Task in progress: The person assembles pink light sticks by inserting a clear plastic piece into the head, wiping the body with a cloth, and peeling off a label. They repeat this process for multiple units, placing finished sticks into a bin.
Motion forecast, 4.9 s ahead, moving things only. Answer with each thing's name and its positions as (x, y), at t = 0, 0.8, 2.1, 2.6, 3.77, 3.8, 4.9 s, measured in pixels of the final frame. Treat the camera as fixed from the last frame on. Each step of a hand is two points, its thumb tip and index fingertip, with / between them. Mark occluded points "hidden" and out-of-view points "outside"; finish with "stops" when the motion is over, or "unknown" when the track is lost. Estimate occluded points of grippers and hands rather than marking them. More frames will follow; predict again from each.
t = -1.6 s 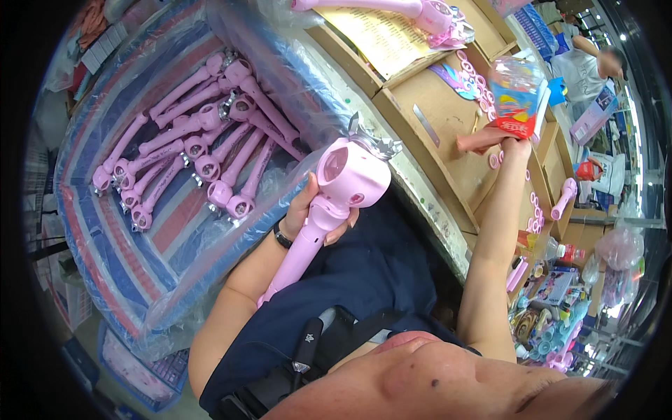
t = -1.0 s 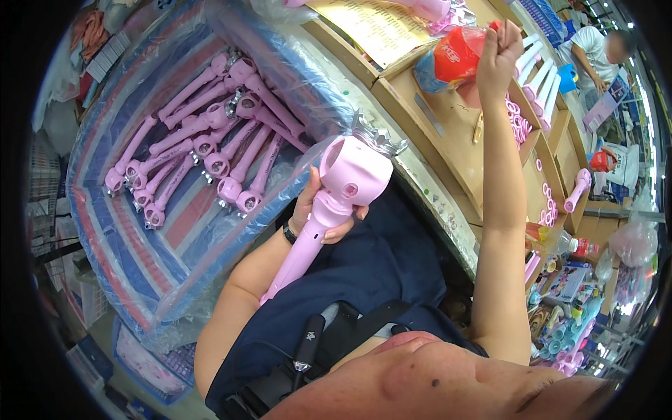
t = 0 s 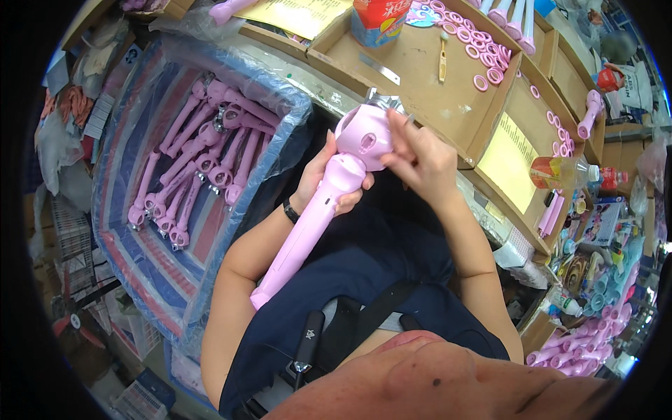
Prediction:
pink light stick with silver crown: (330, 196) (353, 196) (347, 181) (344, 188) (333, 206) (332, 205) (329, 201)
salmon-pink cloth: (402, 140) (430, 158) (411, 169) (406, 151) (390, 167) (386, 167) (410, 191)
left hand: (325, 131)/(374, 164) (355, 126)/(404, 157) (342, 129)/(388, 167) (342, 130)/(387, 171) (363, 192)/(358, 149) (363, 192)/(358, 148) (312, 182)/(361, 179)
right hand: (385, 154)/(387, 124) (426, 155)/(419, 135) (387, 189)/(389, 171) (386, 179)/(403, 135) (380, 191)/(381, 156) (379, 192)/(377, 158) (393, 198)/(408, 178)

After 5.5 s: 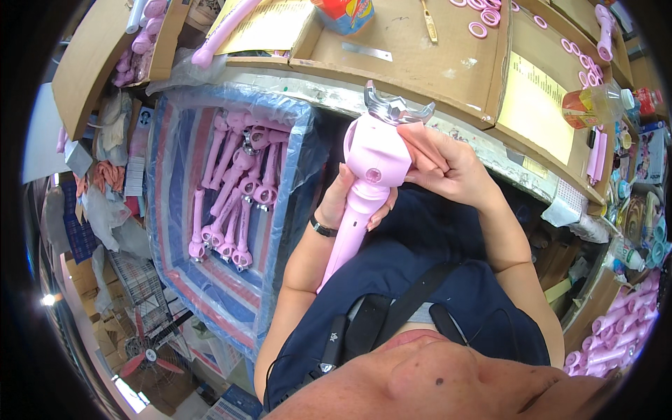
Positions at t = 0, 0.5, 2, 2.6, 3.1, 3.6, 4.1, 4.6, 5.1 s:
pink light stick with silver crown: (364, 199) (343, 191) (333, 117) (334, 133) (346, 127) (353, 140) (361, 129) (343, 127) (307, 167)
salmon-pink cloth: (422, 147) (430, 171) (404, 168) (411, 180) (412, 176) (423, 182) (416, 167) (411, 170) (411, 140)
left hand: (332, 161)/(397, 174) (312, 137)/(374, 155) (342, 122)/(336, 102) (260, 139)/(319, 90) (353, 124)/(336, 96) (296, 100)/(275, 83) (269, 104)/(272, 84) (301, 104)/(261, 88) (257, 155)/(283, 97)
right hand: (410, 173)/(401, 129) (419, 182)/(415, 151) (380, 201)/(402, 150) (386, 212)/(403, 163) (390, 212)/(408, 157) (411, 232)/(395, 158) (396, 211)/(397, 143) (399, 206)/(408, 147) (402, 152)/(401, 118)

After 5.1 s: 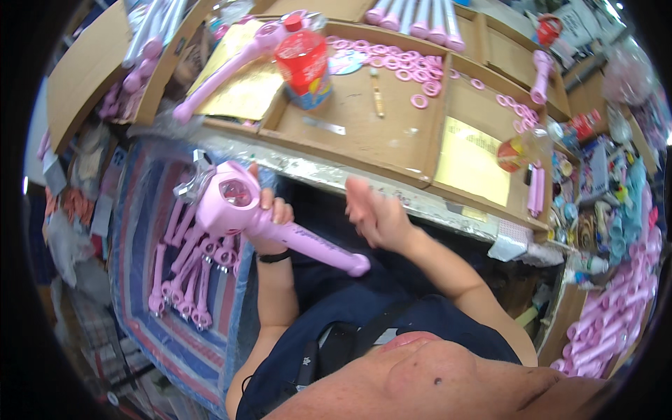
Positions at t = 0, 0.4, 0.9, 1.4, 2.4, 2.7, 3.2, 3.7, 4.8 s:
salmon-pink cloth: (360, 203) (377, 114) stops
left hand: (229, 211)/(252, 162) (219, 215)/(260, 181) (223, 229)/(254, 189) (238, 235)/(255, 190) (245, 229)/(262, 195) stops
right hand: (352, 212)/(350, 183) (416, 107)/(423, 92) (449, 135)/(461, 123) (456, 131)/(457, 118) (456, 129)/(457, 120) (456, 130)/(456, 120) (458, 130)/(455, 119) stops

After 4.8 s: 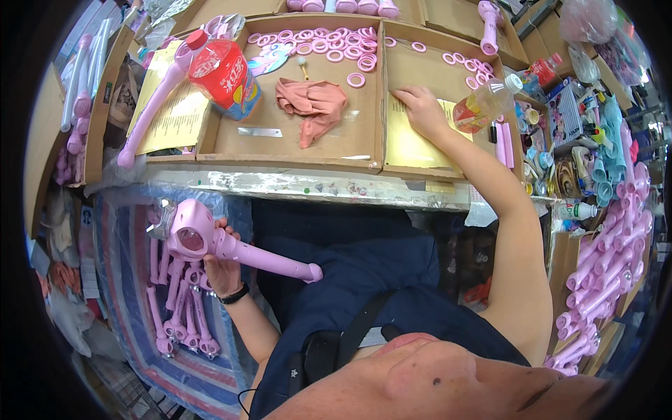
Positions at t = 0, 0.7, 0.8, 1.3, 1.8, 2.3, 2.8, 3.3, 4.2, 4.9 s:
pink light stick with silver crown: (236, 250) (237, 250) (237, 250) (238, 251) (237, 250) (219, 246) (230, 250) (230, 245) (206, 224) (229, 182)
clear printed label sticker: hidden hidden hidden hidden (414, 101) (373, 139) (296, 213) (294, 210) (285, 226) (286, 208)
left hand: (205, 260)/(216, 223) (205, 260)/(214, 222) (205, 260)/(214, 222) (205, 261)/(214, 223) (206, 257)/(218, 222) (193, 283)/(183, 235) (213, 281)/(197, 236) (211, 275)/(197, 232) (161, 256)/(169, 185) (243, 181)/(282, 196)
right hand: (410, 103)/(396, 93) (409, 102)/(395, 92) (410, 103)/(396, 93) (415, 103)/(401, 99) (429, 108)/(428, 113) (421, 135)/(432, 126) (307, 197)/(312, 189) (305, 196)/(309, 189) (331, 226)/(315, 186) (320, 273)/(298, 261)

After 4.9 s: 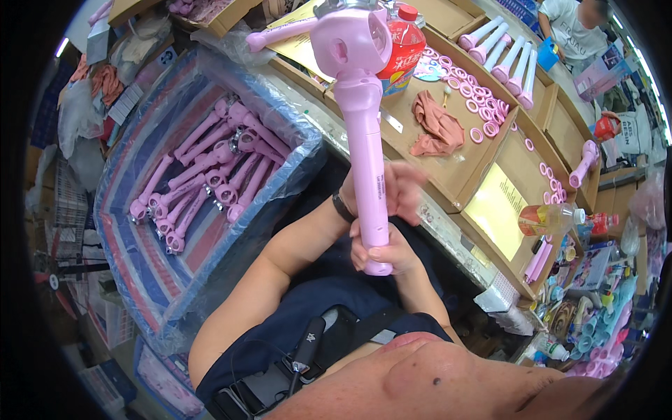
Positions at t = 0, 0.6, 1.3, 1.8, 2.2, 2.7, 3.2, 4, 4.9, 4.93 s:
pink light stick with silver crown: (363, 131) (356, 138) (364, 155) (551, 107) (566, 127) stops
pink light stick with silver crown: (204, 163) (204, 163) (204, 163) (204, 163) (204, 163) (204, 163) (203, 162) (209, 186) (445, 177) (445, 180)
salmon-pink cloth: (437, 127) (437, 127) (437, 127) (437, 127) (437, 127) (437, 127) (437, 127) (438, 125) (501, 111) (492, 112)
left hand: (373, 140)/(398, 174) (378, 178)/(374, 150) (358, 172)/(375, 156) (357, 170)/(366, 161) (268, 215)/(277, 206) (252, 197)/(250, 205) (203, 176)/(200, 169) (210, 219)/(212, 219) (413, 224)/(420, 196) (417, 226)/(424, 199)
right hand: (368, 253)/(353, 232) (364, 244)/(357, 222) (356, 262)/(358, 245) (517, 155)/(508, 143) (559, 131)/(556, 135) (545, 168)/(552, 162) (530, 220)/(533, 211) (435, 157)/(432, 149) (551, 61)/(538, 58) (531, 52)/(520, 50)

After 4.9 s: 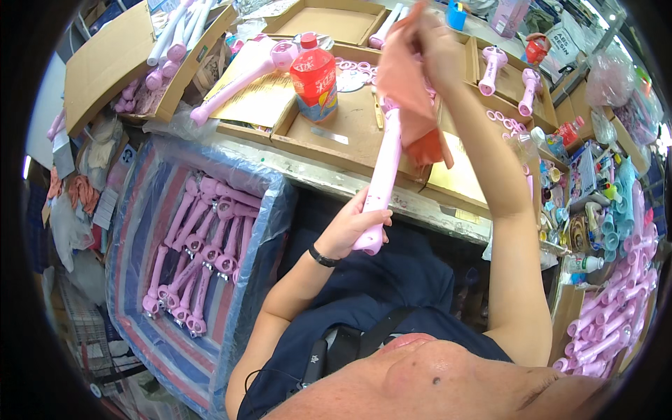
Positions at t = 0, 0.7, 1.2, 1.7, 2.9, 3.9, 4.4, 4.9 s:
pink light stick with silver crown: (386, 161) (384, 148) (391, 161) (392, 168) (265, 202) (278, 196) (279, 194) (292, 174)
salmon-pink cloth: (412, 89) (349, 192) (387, 171) (379, 157) (371, 248) (374, 242) (347, 254) (356, 234)
left hand: (389, 213)/(388, 189) (378, 237)/(375, 215) (378, 247)/(376, 218) (372, 246)/(374, 224) (219, 216)/(241, 171) (224, 198)/(255, 175) (233, 218)/(285, 180) (277, 170)/(291, 159)
right hand: (416, 22)/(407, 26) (369, 153)/(362, 153) (399, 124)/(387, 119) (405, 138)/(394, 125) (377, 209)/(369, 208) (379, 228)/(375, 219) (352, 241)/(344, 223) (380, 232)/(376, 195)

